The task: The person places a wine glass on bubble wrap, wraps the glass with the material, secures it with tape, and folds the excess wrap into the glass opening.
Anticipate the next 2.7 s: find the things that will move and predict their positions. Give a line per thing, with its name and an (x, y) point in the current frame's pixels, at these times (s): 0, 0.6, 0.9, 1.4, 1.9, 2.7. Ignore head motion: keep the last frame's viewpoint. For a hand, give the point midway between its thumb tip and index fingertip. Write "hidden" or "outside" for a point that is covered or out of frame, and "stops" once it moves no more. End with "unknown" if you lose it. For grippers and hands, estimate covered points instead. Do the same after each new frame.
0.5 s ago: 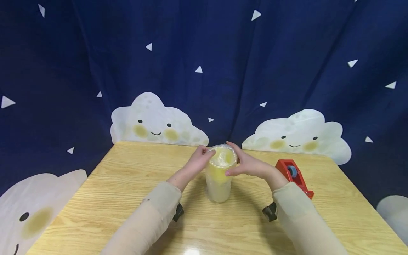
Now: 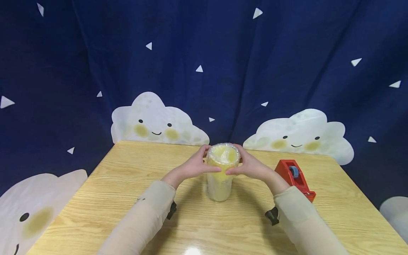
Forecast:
left hand: (219, 157) (218, 149) (217, 149) (216, 151) (216, 151) (215, 154)

